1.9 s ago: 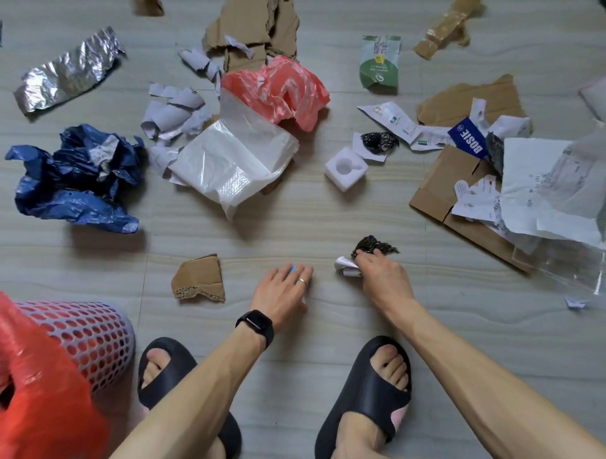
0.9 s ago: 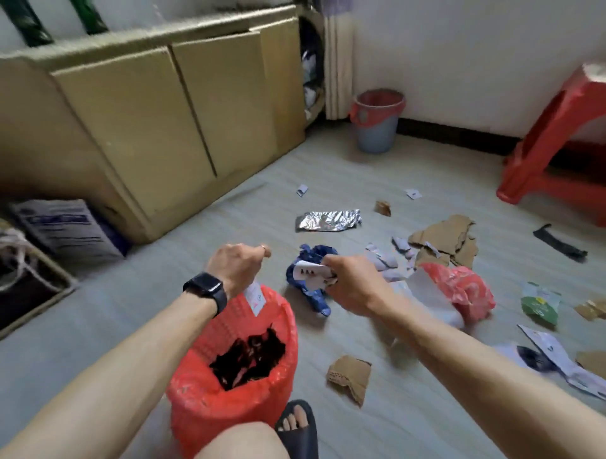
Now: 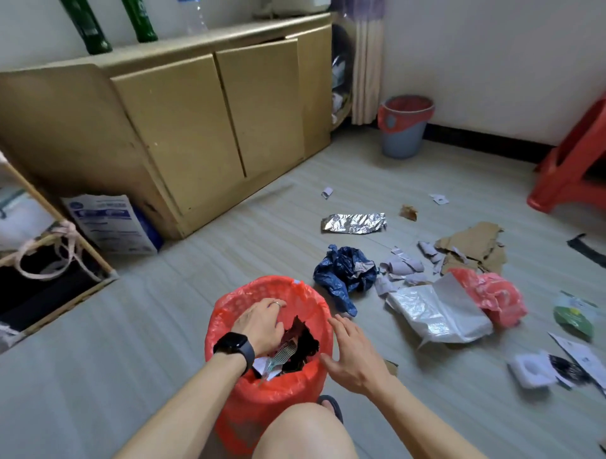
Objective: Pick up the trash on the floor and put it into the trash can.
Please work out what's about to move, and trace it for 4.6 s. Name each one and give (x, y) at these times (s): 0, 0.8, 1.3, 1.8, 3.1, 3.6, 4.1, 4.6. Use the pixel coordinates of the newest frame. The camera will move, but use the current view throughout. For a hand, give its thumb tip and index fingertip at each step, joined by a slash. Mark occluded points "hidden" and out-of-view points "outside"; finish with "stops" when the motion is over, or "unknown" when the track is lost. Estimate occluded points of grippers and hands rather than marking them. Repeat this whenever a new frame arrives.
translucent white plastic bag: (440, 311) (440, 311) (457, 308) (463, 292) (414, 243) (516, 296) (519, 296) (519, 331)
white foam block: (532, 370) (532, 370) (539, 378) (500, 376) hidden hidden hidden hidden
left hand: (281, 318)/(286, 299) (467, 348)/(479, 338) (437, 328)/(449, 321) (423, 284)/(429, 281) (396, 244)/(387, 229) (459, 254)/(437, 234) (456, 276)/(465, 246) (460, 267)/(445, 266)
right hand: (319, 349)/(329, 313) (581, 433)/(589, 417) (528, 387)/(537, 376) (502, 384)/(511, 392) (474, 239)/(465, 270) (568, 295)/(566, 293) (580, 324)/(591, 295) outside

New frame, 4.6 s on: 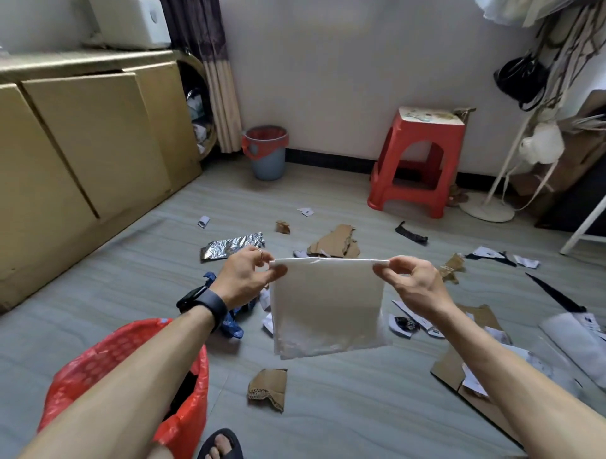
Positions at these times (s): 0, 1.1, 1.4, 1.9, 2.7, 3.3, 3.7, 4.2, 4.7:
translucent white plastic bag: (329, 307) (324, 286) (316, 287) (318, 277) (314, 299) (319, 283) (324, 280) (312, 279) (275, 277)
left hand: (285, 269)/(275, 271) (283, 290)/(286, 261) (276, 270)/(278, 249) (272, 255)/(269, 249) (275, 298)/(278, 273) (275, 264)/(281, 261) (294, 282)/(294, 273) (278, 285)/(287, 269) (240, 274)/(234, 266)
right hand: (374, 265)/(378, 271) (359, 283)/(361, 255) (357, 270)/(359, 266) (360, 259)/(372, 250) (354, 292)/(350, 267) (357, 271)/(358, 265) (361, 269)/(364, 269) (352, 276)/(351, 262) (319, 272)/(323, 269)

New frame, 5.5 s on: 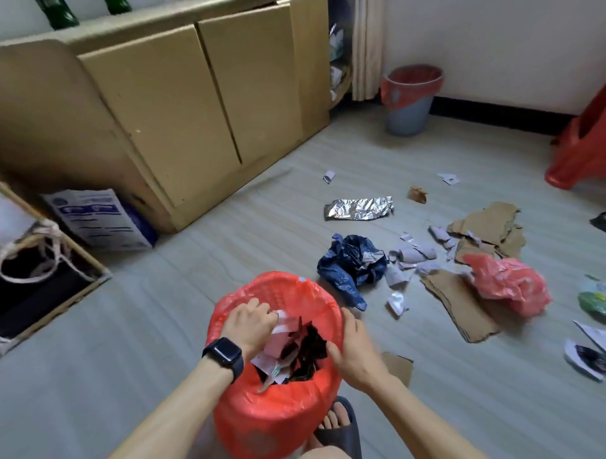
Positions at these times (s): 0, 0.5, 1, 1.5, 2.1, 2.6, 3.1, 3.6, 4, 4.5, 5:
translucent white plastic bag: (282, 324) (294, 343) stops
curled white paper piece: (398, 275) (398, 275) (398, 275) (398, 275) (398, 275) (398, 275) (402, 277) (399, 262) (397, 264) (393, 287) (311, 267)
bunch of white paper scraps: (418, 253) (418, 253) (418, 253) (418, 253) (418, 253) (418, 253) (418, 253) (417, 257) (411, 265) (428, 267) (374, 251)
left hand: (258, 336)/(260, 335) (310, 366)/(315, 349) (297, 376)/(304, 336) (270, 343)/(276, 337) (340, 282)/(345, 275) (381, 277)/(386, 261) (395, 282)/(411, 275) (404, 261)/(404, 246) (394, 264)/(391, 255) (398, 291)/(397, 290) (318, 246)/(314, 247)
right hand: (330, 341)/(340, 308) (346, 344)/(348, 311) (325, 338)/(336, 299) (318, 334)/(332, 302) (418, 320)/(414, 314) (413, 310)/(421, 300) (411, 335)/(408, 321) (417, 263)/(422, 269) (425, 275)/(423, 273) (442, 276)/(442, 279) (392, 250)/(386, 248)

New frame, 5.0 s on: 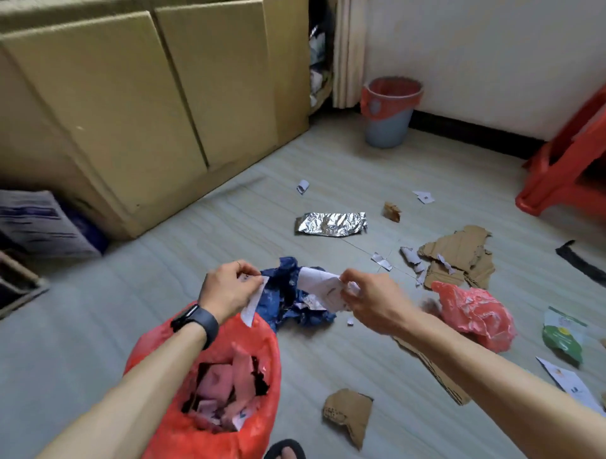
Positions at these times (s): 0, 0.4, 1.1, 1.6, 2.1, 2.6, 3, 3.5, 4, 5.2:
crumpled blue plastic bag: (289, 298) (289, 298) (289, 298) (283, 287) (282, 299) (281, 296) (293, 263) (212, 237) (350, 265) (395, 322)
curled white paper piece: (253, 301) (191, 384) hidden hidden hidden hidden hidden hidden hidden hidden
bunch of white paper scraps: (324, 287) (211, 366) hidden hidden hidden hidden hidden hidden hidden hidden
torn white paper strip: (373, 285) (373, 285) (373, 285) (373, 285) (376, 282) (355, 319) (328, 292) (222, 313) hidden hidden
left hand: (263, 276)/(259, 277) (168, 350)/(175, 342) (268, 297)/(274, 292) (320, 315)/(326, 291) (317, 321)/(323, 300) (304, 305)/(313, 299) (291, 257)/(300, 246) (203, 234)/(213, 213) (327, 254)/(347, 226) (407, 307)/(421, 284)
right hand: (344, 287)/(339, 283) (226, 336)/(236, 309) (318, 318)/(321, 315) (359, 322)/(363, 308) (360, 298)/(359, 298) (364, 325)/(364, 326) (325, 290)/(331, 291) (214, 329)/(218, 305) (366, 274)/(384, 209) (418, 291)/(413, 273)

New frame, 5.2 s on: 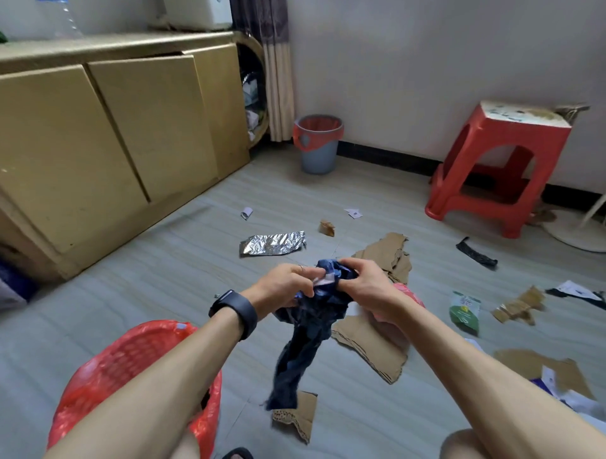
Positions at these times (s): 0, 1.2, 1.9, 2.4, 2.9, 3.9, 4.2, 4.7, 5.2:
crumpled blue plastic bag: (314, 310) (293, 312) (320, 316) (308, 311) (316, 304) (316, 291) (310, 273) (307, 271) (291, 259)
left hand: (315, 293)/(328, 276) (289, 279)/(288, 256) (301, 259)/(298, 261) (300, 266)/(294, 253) (300, 270)/(313, 259) (302, 266)/(303, 236) (305, 272)/(306, 251) (303, 265)/(300, 256) (284, 256)/(277, 237)
right hand: (326, 282)/(324, 270) (309, 269)/(305, 255) (326, 265)/(320, 252) (316, 271)/(313, 265) (321, 280)/(317, 259) (314, 277)/(314, 254) (328, 279)/(319, 260) (318, 240)/(312, 260) (313, 279)/(309, 274)

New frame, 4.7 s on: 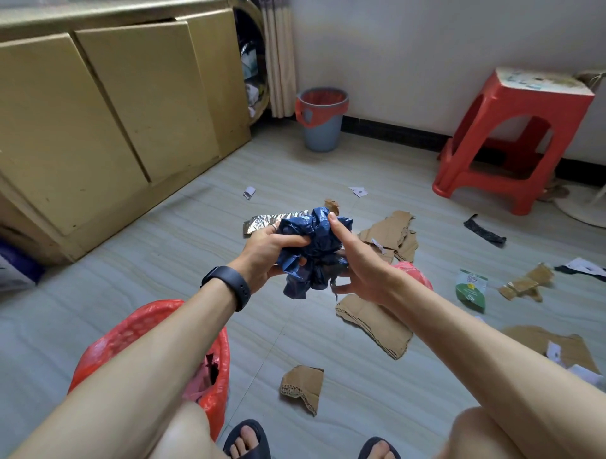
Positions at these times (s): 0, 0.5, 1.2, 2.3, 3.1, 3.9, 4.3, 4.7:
crumpled blue plastic bag: (314, 248) (297, 236) (304, 275) (182, 362) (180, 382) (161, 394) (161, 394) hidden
left hand: (310, 242)/(306, 233) (289, 234)/(282, 213) (313, 281)/(303, 261) (171, 371)/(168, 333) (221, 383)/(204, 356) (178, 355)/(183, 351) (297, 277)/(295, 266) (392, 291)/(388, 282)
right hand: (325, 216)/(318, 237) (319, 257)/(315, 252) (316, 249)/(319, 249) (204, 353)/(211, 308) (206, 355)/(210, 307) (221, 333)/(229, 316) (339, 294)/(338, 278) (481, 326)/(483, 309)

